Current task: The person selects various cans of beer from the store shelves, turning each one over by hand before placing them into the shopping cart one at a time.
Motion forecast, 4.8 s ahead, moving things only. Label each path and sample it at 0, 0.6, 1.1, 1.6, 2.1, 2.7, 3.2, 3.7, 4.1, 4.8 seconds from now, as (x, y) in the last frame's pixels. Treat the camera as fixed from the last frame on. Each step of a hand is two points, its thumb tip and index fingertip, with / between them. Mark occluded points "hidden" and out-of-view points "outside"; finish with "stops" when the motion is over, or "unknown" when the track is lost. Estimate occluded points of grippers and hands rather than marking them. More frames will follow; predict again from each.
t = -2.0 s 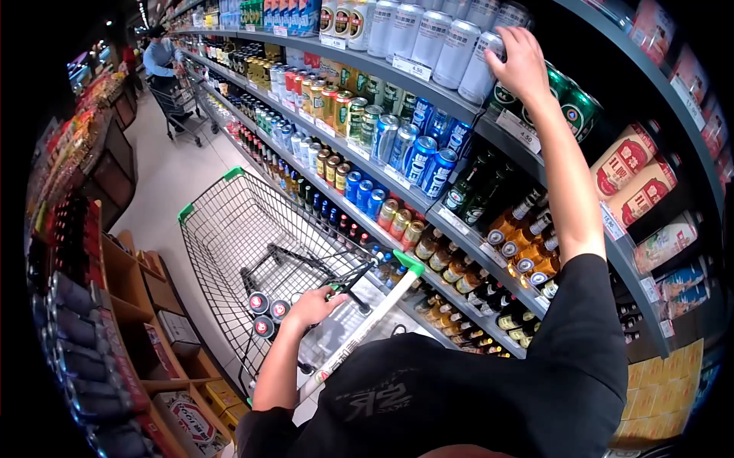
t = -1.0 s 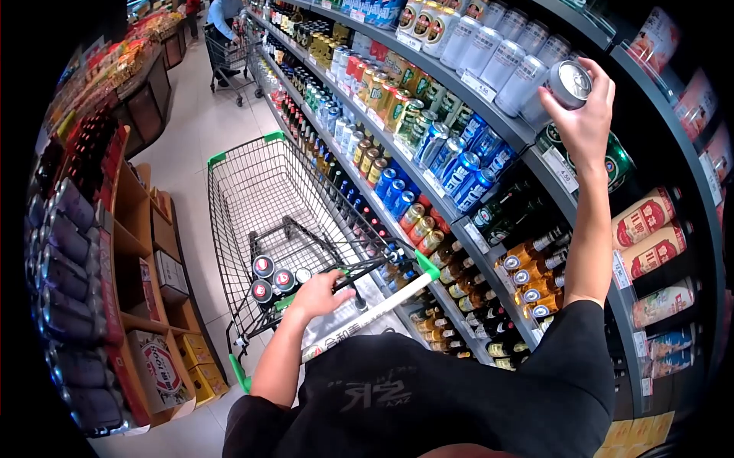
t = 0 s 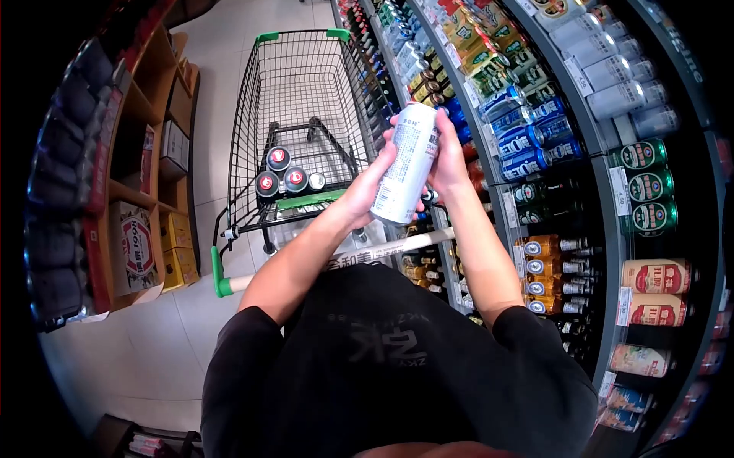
silver-white beer can: (405, 163) (405, 162) (400, 158) (399, 146) (380, 139) (345, 125) (336, 143) (327, 85) stops
wire shopping cart with green trim: (304, 132) (304, 132) (304, 132) (304, 132) (304, 132) (304, 132) (309, 126) (319, 80) (342, 57) (333, 30)
left hand: (387, 142)/(424, 160) (386, 140)/(418, 154) (381, 134)/(412, 153) (381, 119)/(418, 140) (358, 105)/(376, 129) (347, 96)/(353, 112) (360, 136)/(353, 144) (385, 105)/(372, 110) (407, 104)/(404, 86) (387, 73)/(382, 57)
right hand: (445, 106)/(405, 106) (434, 109)/(403, 110) (425, 108)/(407, 112) (430, 94)/(394, 98) (394, 94)/(385, 104) (344, 127)/(348, 108) (343, 151)/(336, 137) (347, 122)/(339, 113) (422, 41)/(420, 32) outside

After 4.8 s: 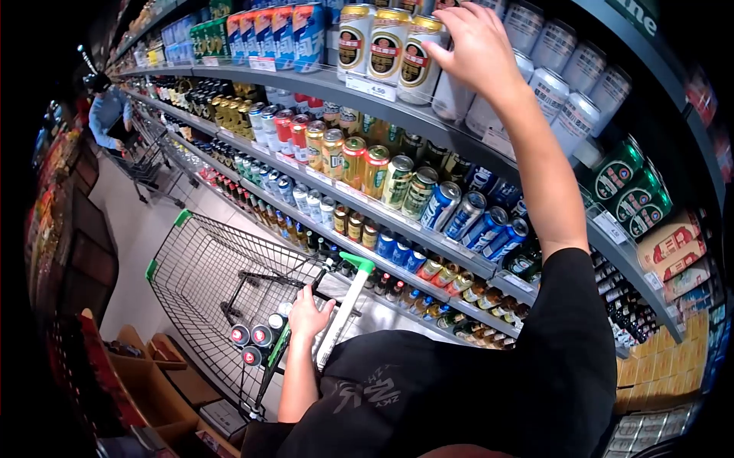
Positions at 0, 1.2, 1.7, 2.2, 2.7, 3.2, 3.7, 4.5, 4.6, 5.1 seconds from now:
white and gold beer can: (421, 60) (334, 222) (306, 264) (307, 261) (312, 270) (307, 274) (303, 286) (291, 289) (268, 283) (264, 316)
wire shopping cart with green trim: (243, 292) (239, 306) stops
left hand: (332, 303)/(308, 285) (339, 293)/(295, 247) (269, 275)/(314, 270) (271, 280)/(300, 265) (281, 282)/(302, 273) (268, 287)/(304, 275) (266, 289)/(307, 284) (256, 288)/(278, 292) (238, 284)/(250, 291) (255, 316)/(254, 314)
right hand: (430, 26)/(443, 20) (303, 238)/(311, 170) (289, 224)/(271, 227) (289, 221)/(270, 243) (282, 238)/(280, 239) (277, 241)/(267, 246) (272, 250)/(261, 263) (265, 269)/(262, 272) (245, 272)/(246, 272) (264, 327)/(251, 307)

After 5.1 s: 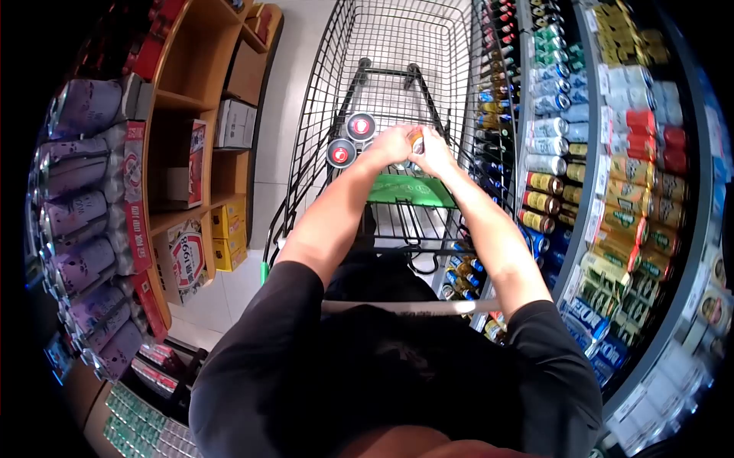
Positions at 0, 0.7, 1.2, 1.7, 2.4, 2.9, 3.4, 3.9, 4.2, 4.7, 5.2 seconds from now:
white and gold beer can: (415, 142) (389, 135) (395, 61) stops
blue and orange beer can: (728, 206) (728, 206) (728, 206) (728, 206) hidden hidden (634, 78) (613, 95) (622, 101) (620, 94) (619, 88)
wire shopping cart with green trim: (396, 103) (396, 103) (396, 103) (428, 45) (446, 34) (433, 21) (409, 18) stops
left hand: (417, 139)/(416, 133) (399, 166)/(392, 139) (390, 145)/(393, 133) (478, 185)/(491, 163) (473, 128)/(489, 132) (492, 122)/(508, 114) (642, 128)/(631, 59) (624, 76)/(606, 85) (609, 53)/(630, 117) (589, 45)/(616, 104) (582, 48)/(592, 94)
right hand: (408, 155)/(422, 124) (391, 139)/(393, 121) (429, 143)/(436, 125) (568, 196)/(584, 175) unknown

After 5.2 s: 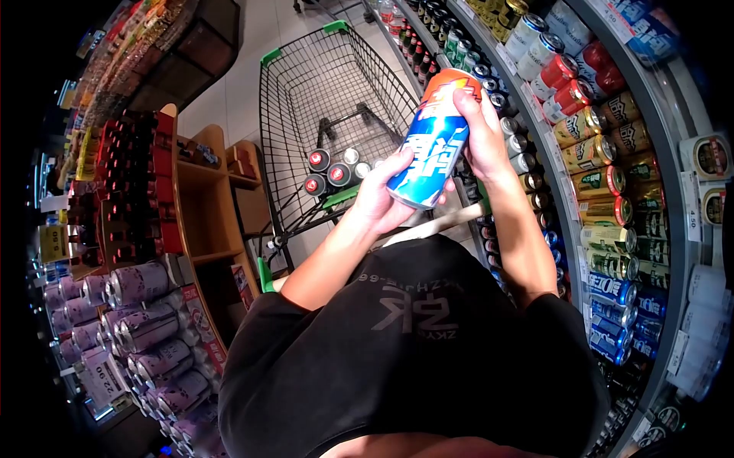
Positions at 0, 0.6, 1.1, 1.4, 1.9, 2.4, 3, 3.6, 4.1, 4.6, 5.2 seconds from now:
blue and orange beer can: (436, 139) (369, 94) (350, 128) (348, 144) (342, 149) (339, 83) stops
wire shopping cart with green trim: (335, 121) (335, 121) (335, 121) (335, 121) (324, 138) (329, 128) (325, 91) (331, 75) (332, 70) (331, 70) (323, 76)
left hand: (389, 136)/(443, 142) (316, 62)/(354, 71) (367, 121)/(372, 127) (380, 148)/(368, 152) (379, 191)/(379, 185) (390, 178)/(387, 176) (390, 128)/(379, 131) (394, 109)/(396, 104) (391, 96)/(395, 91) (389, 87)/(392, 76) outside
right hand: (456, 91)/(446, 80) (403, 83)/(384, 52) (368, 143)/(369, 120) (366, 150)/(372, 139) (365, 162)/(358, 144) (365, 144)/(372, 127) (510, 69)/(515, 60) unknown

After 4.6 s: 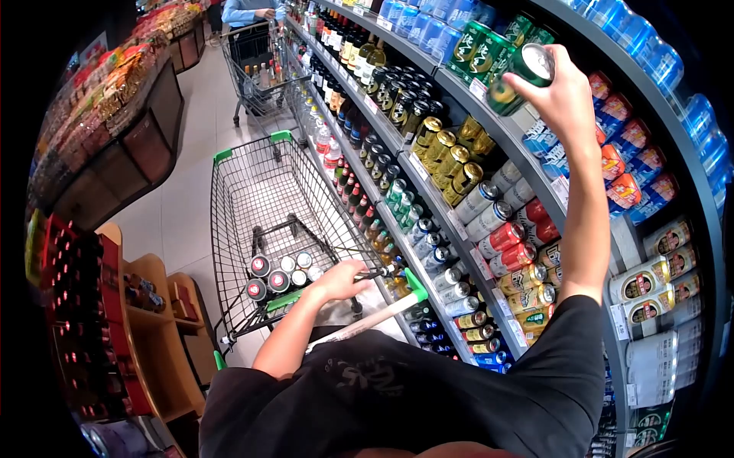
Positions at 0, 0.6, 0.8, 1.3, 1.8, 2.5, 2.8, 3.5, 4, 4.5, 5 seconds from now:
green draft beer can: (518, 80) (360, 220) (357, 207) (355, 208) (355, 218) (341, 228) (334, 233) (291, 233) (270, 253) (264, 249) (268, 190)
left hand: (369, 287)/(367, 269) (314, 212)/(381, 227) (316, 208)/(357, 207) (337, 215)/(353, 211) (323, 219)/(364, 224) (312, 225)/(352, 233) (307, 221)/(323, 231) (291, 239)/(285, 230) (276, 261)/(273, 259) (276, 258)/(277, 256) (287, 233)/(288, 235)
right hand: (509, 75)/(542, 52) (370, 152)/(338, 156) (362, 141)/(346, 142) (371, 150)/(337, 168) (382, 157)/(341, 165) (349, 174)/(335, 179) (353, 193)/(343, 202) (285, 240)/(292, 224) (274, 262)/(263, 249) (269, 256)/(258, 243) (315, 215)/(318, 203)

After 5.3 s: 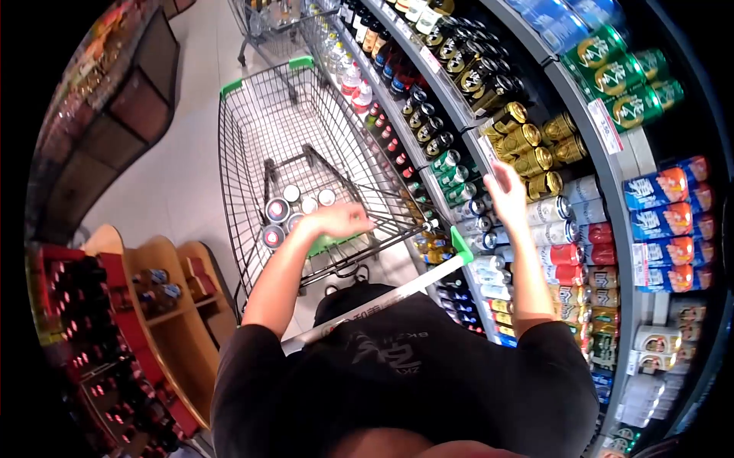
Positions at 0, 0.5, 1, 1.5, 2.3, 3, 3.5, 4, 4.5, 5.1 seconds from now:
black and gold beer can: (495, 97) (490, 96) (486, 95) (494, 108) (389, 189) (377, 185) (356, 152) (309, 145) (304, 170) (300, 152)
wire shopping cart with green trim: (304, 166) (304, 151) (301, 147) (290, 151) stops
left hand: (374, 229)/(363, 225) (377, 227)/(372, 222) (378, 216)/(371, 212) (407, 190)/(395, 157) (388, 183)/(395, 177) (347, 175)/(410, 188) (324, 119)/(332, 148) (305, 134)/(303, 143) (309, 168)/(307, 179) (318, 150)/(318, 161)
right hand: (485, 179)/(492, 164) (494, 99)/(508, 71) (487, 103)/(504, 76) (503, 116)/(520, 94) (401, 131)/(369, 148) (396, 135)/(367, 154) (397, 125)/(383, 120) (310, 152)/(316, 131) (305, 179)/(300, 162) (319, 155)/(316, 138)

